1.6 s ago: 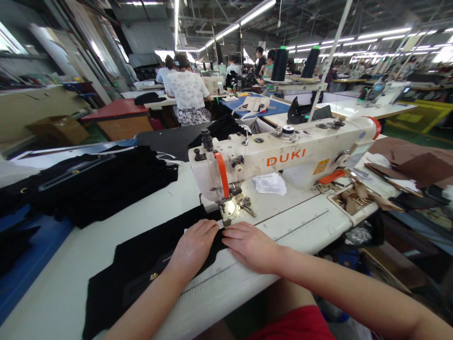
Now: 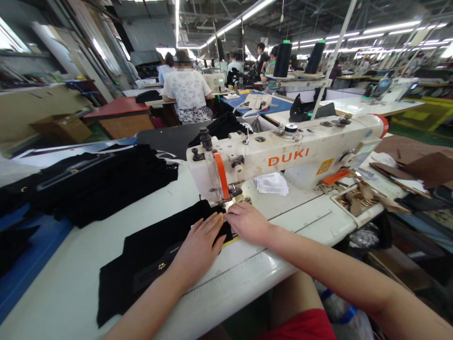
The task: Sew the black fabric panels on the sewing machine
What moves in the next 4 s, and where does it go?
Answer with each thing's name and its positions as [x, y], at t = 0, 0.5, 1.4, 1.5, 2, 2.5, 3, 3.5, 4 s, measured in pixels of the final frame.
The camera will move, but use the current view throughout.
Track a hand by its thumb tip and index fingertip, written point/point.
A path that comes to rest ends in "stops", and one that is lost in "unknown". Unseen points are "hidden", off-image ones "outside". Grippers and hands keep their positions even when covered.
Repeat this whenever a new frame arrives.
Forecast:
black fabric panel: [159, 253] [160, 249] [161, 245] [162, 245] [136, 273] [25, 244] [95, 175] stops
left hand: [223, 237]/[227, 220] [224, 231]/[227, 216] [222, 222]/[223, 209] [222, 222]/[223, 209] [197, 253]/[194, 224] [23, 219]/[38, 199] [85, 202]/[72, 183] outside outside
right hand: [228, 223]/[228, 223] [229, 218]/[229, 220] [230, 218]/[230, 220] [230, 218]/[231, 220] [230, 224]/[228, 227] [229, 226]/[224, 231] stops

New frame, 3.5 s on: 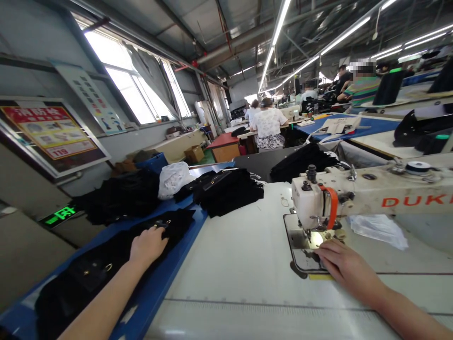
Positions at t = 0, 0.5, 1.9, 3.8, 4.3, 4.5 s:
black fabric panel: [81, 279] [81, 279] [75, 310] [89, 311] [96, 320] [95, 315]
stack of black fabric panels: [113, 264] [115, 257] [128, 281] [130, 278] [128, 289] [129, 286]
left hand: [167, 237]/[165, 232] [184, 232]/[181, 228] [93, 261]/[89, 257] [102, 278]/[109, 263] [76, 324]/[98, 295] [89, 299]/[82, 291]
right hand: [323, 256]/[312, 256] [322, 255]/[313, 255] [275, 282]/[258, 266] [144, 303]/[156, 251] [176, 263]/[162, 249] [181, 250]/[162, 246]

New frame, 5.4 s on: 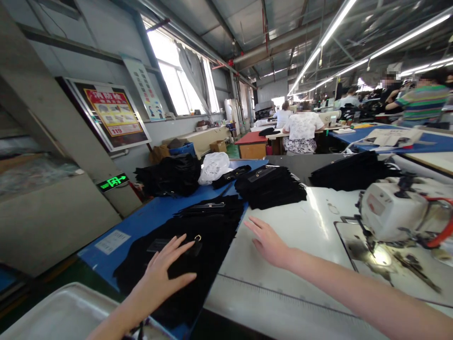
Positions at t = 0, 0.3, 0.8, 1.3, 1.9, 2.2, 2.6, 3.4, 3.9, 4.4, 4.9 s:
black fabric panel: [166, 262] [165, 260] [201, 209] [306, 252] [327, 252] [330, 253] [331, 253] [331, 253] [325, 254] stops
white label: hidden hidden hidden hidden hidden hidden outside [433, 244] outside [429, 287] [377, 255]
left hand: [191, 264]/[191, 241] [198, 266]/[198, 245] [200, 212]/[196, 207] [341, 267]/[339, 257] [367, 292]/[367, 271] [371, 294]/[367, 272] [370, 294]/[366, 269] [399, 293]/[412, 281] [403, 303]/[414, 292] [440, 311]/[451, 304] [369, 255]/[367, 254]
right hand: [258, 241]/[243, 223] [296, 270]/[278, 253] [393, 306]/[365, 284] outside outside outside outside outside outside [422, 300]/[424, 302] outside

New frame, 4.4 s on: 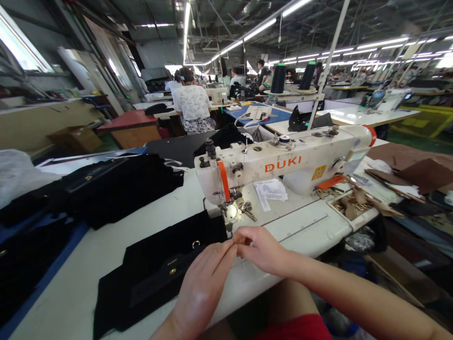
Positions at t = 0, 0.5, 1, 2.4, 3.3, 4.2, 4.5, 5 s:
black fabric panel: [157, 267] [157, 267] [157, 267] [156, 261] [162, 259] [162, 263] [166, 259] [167, 255]
white label: [234, 242] [215, 229] [217, 232] [223, 230] [224, 228] [227, 231] [229, 227] [228, 224]
left hand: [229, 265]/[240, 250] [205, 235]/[211, 232] [211, 235]/[216, 234] [214, 238]/[223, 238] [220, 241]/[225, 228] [224, 246]/[228, 232] [226, 243]/[231, 229] [226, 239]/[230, 225]
right hand: [235, 252]/[233, 255] [270, 210]/[264, 208] [235, 244]/[226, 241] [230, 257]/[223, 255] [229, 231]/[227, 231] [229, 225]/[226, 222] [231, 221]/[229, 221] [231, 219]/[230, 219]

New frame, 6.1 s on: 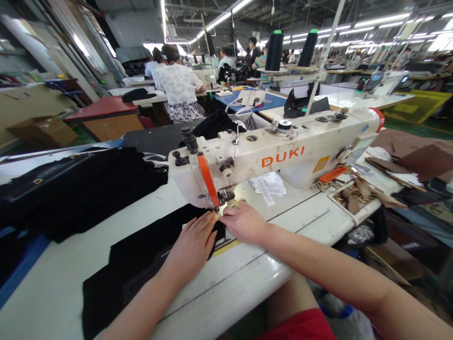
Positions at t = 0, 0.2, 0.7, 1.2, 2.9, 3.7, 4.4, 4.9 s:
black fabric panel: [145, 260] [145, 259] [144, 260] [144, 254] [26, 182] stops
left hand: [215, 232]/[220, 218] [215, 232]/[219, 218] [215, 232]/[220, 218] [213, 225]/[215, 212] outside outside outside unknown
right hand: [223, 222]/[224, 224] [223, 223]/[224, 224] [224, 224]/[224, 225] [225, 222]/[225, 224] [227, 231]/[219, 236] [227, 229]/[222, 233] stops

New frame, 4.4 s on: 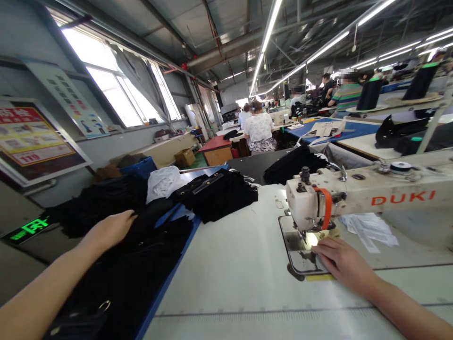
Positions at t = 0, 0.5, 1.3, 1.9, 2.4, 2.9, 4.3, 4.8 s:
black fabric panel: [81, 319] [81, 319] [219, 270] [233, 262] [256, 259] [261, 264] [259, 268] [255, 263]
white label: hidden hidden hidden hidden [368, 232] [349, 261] [305, 246] [308, 251]
left hand: [136, 219]/[137, 224] [145, 262]/[141, 268] [244, 278]/[259, 272] [252, 275]/[259, 252] [298, 289]/[296, 261] [313, 275]/[307, 250] [302, 250]/[307, 251] [300, 256]/[308, 257]
right hand: [320, 252]/[310, 253] [320, 255]/[312, 255] [319, 250]/[314, 255] [361, 259]/[347, 255] [373, 240]/[370, 245] [374, 257]/[369, 260] [320, 266]/[313, 267] [318, 280]/[309, 273]

